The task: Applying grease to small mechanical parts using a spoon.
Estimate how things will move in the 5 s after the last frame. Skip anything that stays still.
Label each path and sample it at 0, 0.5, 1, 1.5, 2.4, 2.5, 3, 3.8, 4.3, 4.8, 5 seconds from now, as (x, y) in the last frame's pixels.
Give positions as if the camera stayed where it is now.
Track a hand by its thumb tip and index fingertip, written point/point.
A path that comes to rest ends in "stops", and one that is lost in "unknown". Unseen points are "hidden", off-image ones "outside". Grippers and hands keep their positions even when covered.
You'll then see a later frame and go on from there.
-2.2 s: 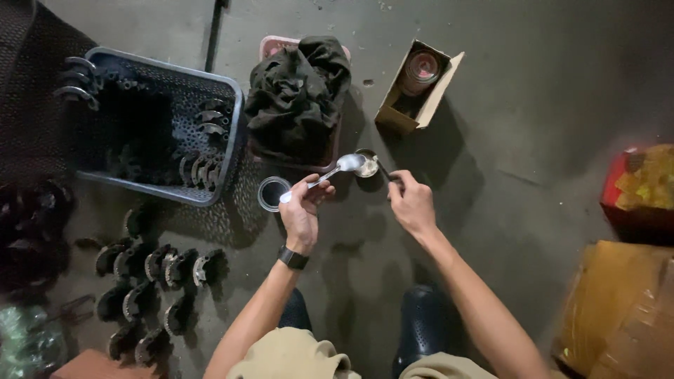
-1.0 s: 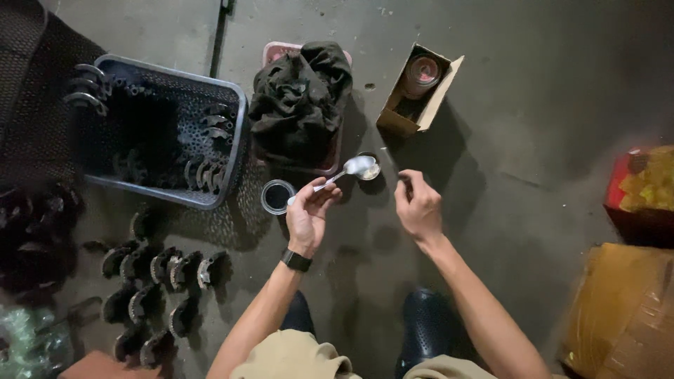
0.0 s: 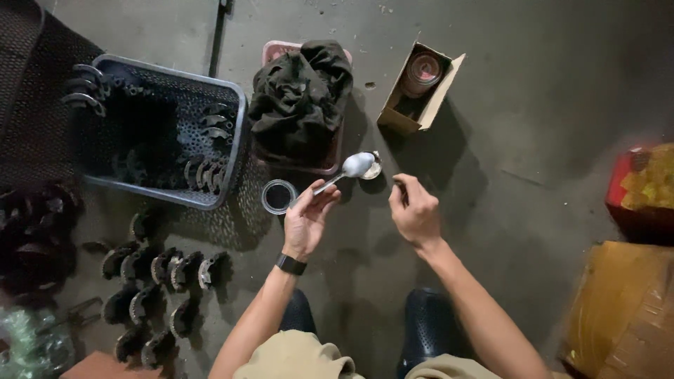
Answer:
metal spoon: (336, 179) (335, 179) (337, 181) (337, 180) (338, 179) (340, 179) (336, 179) (320, 136) (333, 129) (339, 135) (339, 139)
thin metal spatula: (392, 179) (378, 182) (395, 167) (375, 177) (373, 175) (390, 162) (401, 164) (403, 163) (370, 186) (369, 184) (360, 193)
left hand: (308, 191)/(322, 181) (307, 192)/(321, 182) (306, 191)/(322, 183) (309, 190)/(325, 180) (312, 190)/(327, 181) (311, 191)/(326, 181) (326, 192)/(328, 181) (305, 120)/(310, 132) (322, 99)/(320, 120) (322, 102)/(331, 122) (317, 106)/(329, 124)
right hand: (396, 185)/(399, 176) (389, 191)/(390, 183) (399, 179)/(401, 170) (384, 186)/(384, 177) (390, 182)/(389, 173) (404, 172)/(403, 164) (413, 175)/(415, 168) (426, 171)/(424, 164) (422, 176)/(415, 166) (414, 174)/(410, 168) (403, 185)/(399, 180)

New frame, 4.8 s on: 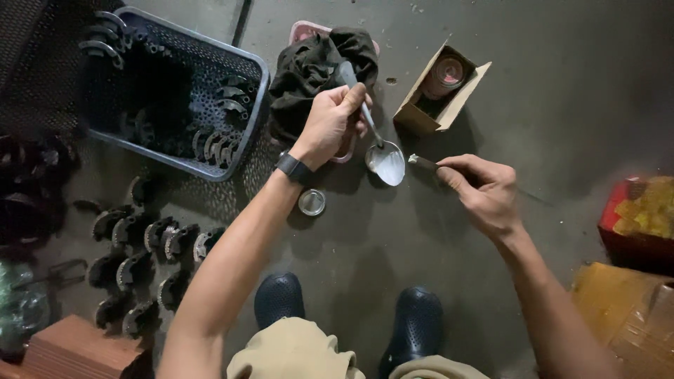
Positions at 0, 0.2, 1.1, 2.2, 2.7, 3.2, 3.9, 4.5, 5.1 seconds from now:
metal spoon: (371, 123) (369, 127) (335, 111) (378, 77) (341, 91) (382, 77) (339, 103) (345, 105) (382, 109)
thin metal spatula: (435, 166) (427, 173) hidden (329, 229) stops
dark cloth rag: (316, 76) (316, 76) (316, 76) (319, 93) (327, 87) (324, 92) (335, 84) (333, 80) (325, 88)
left hand: (361, 87)/(365, 108) (354, 90)/(362, 111) (306, 110)/(325, 108) (277, 70)/(283, 79) (325, 96)/(332, 94) (314, 80)/(327, 81) (325, 81)/(330, 75) (328, 72)/(324, 76) (292, 63)/(303, 69)
right hand: (442, 172)/(439, 165) (430, 181)/(426, 176) (394, 169)/(395, 167) (381, 94)/(372, 100) (348, 112)/(342, 115) (380, 99)/(371, 100) (346, 118)/(348, 119) (351, 121)/(352, 126) (383, 128)/(377, 139)

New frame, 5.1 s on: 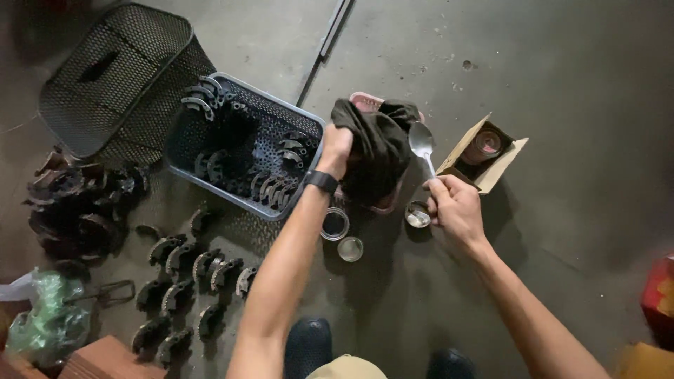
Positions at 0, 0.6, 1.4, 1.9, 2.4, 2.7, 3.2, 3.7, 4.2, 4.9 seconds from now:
metal spoon: (430, 166) (388, 158) (402, 195) (399, 164) (398, 166) (408, 169) (418, 156) (382, 158) (392, 159) (407, 185)
dark cloth rag: (374, 145) (378, 150) (379, 142) (382, 150) (386, 139) (389, 138) (378, 154) (380, 146) (384, 142) (377, 142)
left hand: (347, 123)/(354, 129) (374, 158)/(373, 145) (356, 133)/(354, 136) (374, 151)/(379, 150) (385, 135)/(378, 131) (390, 132)/(388, 125) (358, 150)/(361, 141) (368, 160)/(370, 162) (372, 155)/(372, 152) (349, 127)/(356, 123)
right hand: (430, 182)/(423, 191) (393, 174)/(385, 178) (413, 199)/(408, 202) (403, 180)/(397, 184) (403, 179)/(399, 187) (413, 179)/(407, 185) (423, 165)/(419, 172) (389, 169)/(385, 175) (397, 169)/(392, 177) (407, 201)/(406, 213)

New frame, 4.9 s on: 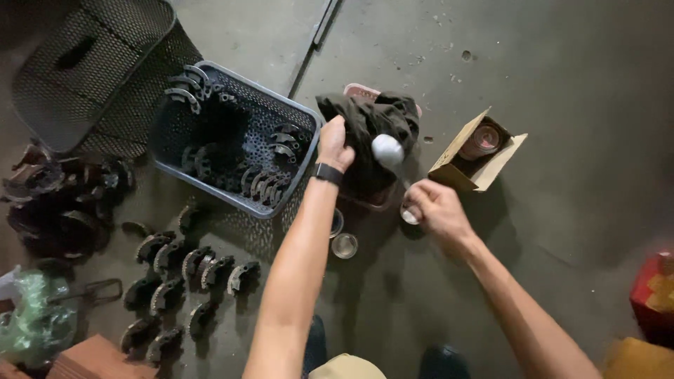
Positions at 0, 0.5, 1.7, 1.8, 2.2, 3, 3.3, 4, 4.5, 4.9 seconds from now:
metal spoon: (403, 179) (398, 159) (414, 154) (402, 157) (383, 175) (390, 178) (393, 163) (401, 179) (395, 167) (413, 157)
left hand: (346, 119)/(352, 116) (378, 150)/(381, 147) (349, 134)/(359, 129) (360, 139)/(368, 132) (356, 128)/(357, 124) (353, 138)/(357, 134) (369, 150)/(373, 140) (340, 133)/(345, 130) (379, 137)/(380, 130) (367, 143)/(369, 138)
right hand: (403, 196)/(402, 207) (401, 169)/(401, 182) (421, 161)/(418, 166) (408, 162)/(405, 167) (388, 178)/(384, 181) (395, 179)/(393, 177) (397, 169)/(392, 171) (404, 190)/(403, 189) (399, 178)/(393, 184) (417, 159)/(412, 166)

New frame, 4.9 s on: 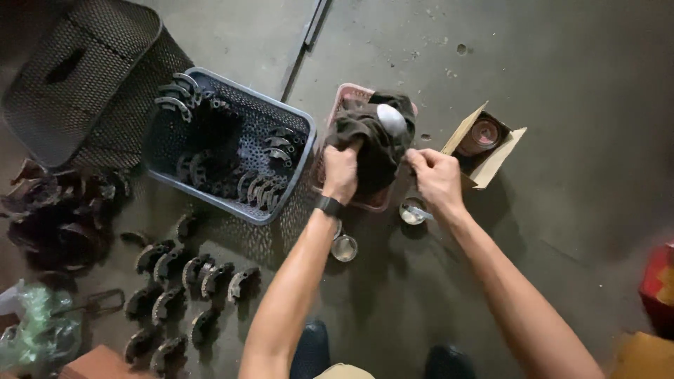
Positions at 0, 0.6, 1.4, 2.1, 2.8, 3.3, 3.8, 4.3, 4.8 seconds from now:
metal spoon: (406, 151) (382, 149) (425, 153) (427, 162) (481, 167) (483, 194) (546, 207) (500, 313) (454, 276)
dark cloth rag: (371, 141) (372, 132) (373, 140) (374, 132) (386, 136) stops
open blue grease can: (336, 226) (336, 226) (336, 226) (336, 226) (336, 226) (349, 232) (424, 240) (467, 241) (460, 237)
left hand: (359, 138)/(362, 132) (365, 142)/(366, 143) (341, 129)/(349, 119) (359, 112)/(355, 112) (328, 215)/(310, 189) (362, 236)/(327, 208) (412, 251)/(399, 215) (423, 263)/(416, 209) (419, 246)/(416, 204)
right hand: (410, 153)/(407, 160) (386, 155)/(380, 166) (435, 156)/(427, 173) (424, 170)/(423, 174) (463, 173)/(457, 161) (466, 200)/(463, 183) (569, 203)/(555, 194) (522, 364)/(495, 323) (462, 288)/(450, 268)

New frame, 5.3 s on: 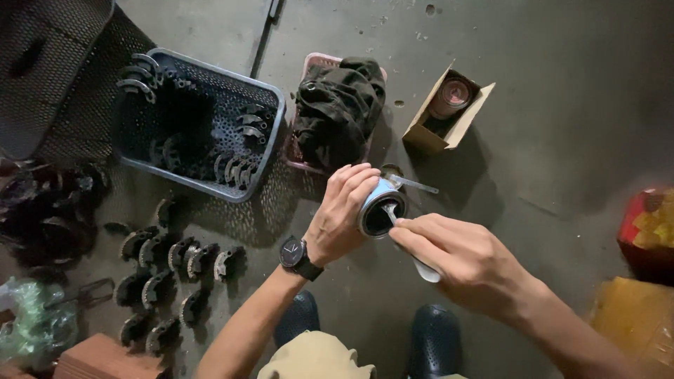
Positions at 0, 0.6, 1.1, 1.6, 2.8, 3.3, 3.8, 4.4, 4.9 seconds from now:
metal spoon: (403, 234) (423, 201) (435, 201) (433, 204) (426, 206) (438, 201) (432, 195) (438, 199) (444, 198)
open blue grease can: (381, 207) (382, 200) (383, 194) (376, 195) (376, 200) (376, 201) (380, 212) (374, 205) (375, 205)
left hand: (384, 217)/(375, 178) (383, 203)/(376, 174) (381, 204)/(368, 165) (382, 210)/(362, 167) (399, 221)/(374, 176) (397, 226)/(374, 180) (407, 224)/(383, 175) (400, 221)/(377, 172) (400, 219)/(379, 173)
right hand: (413, 253)/(398, 234) (422, 200)/(410, 201) (455, 194)/(440, 195) (470, 199)/(455, 199) (463, 200)/(449, 200) (475, 196)/(459, 199) (466, 193)/(451, 192) (479, 197)/(461, 197) (484, 196)/(465, 195)

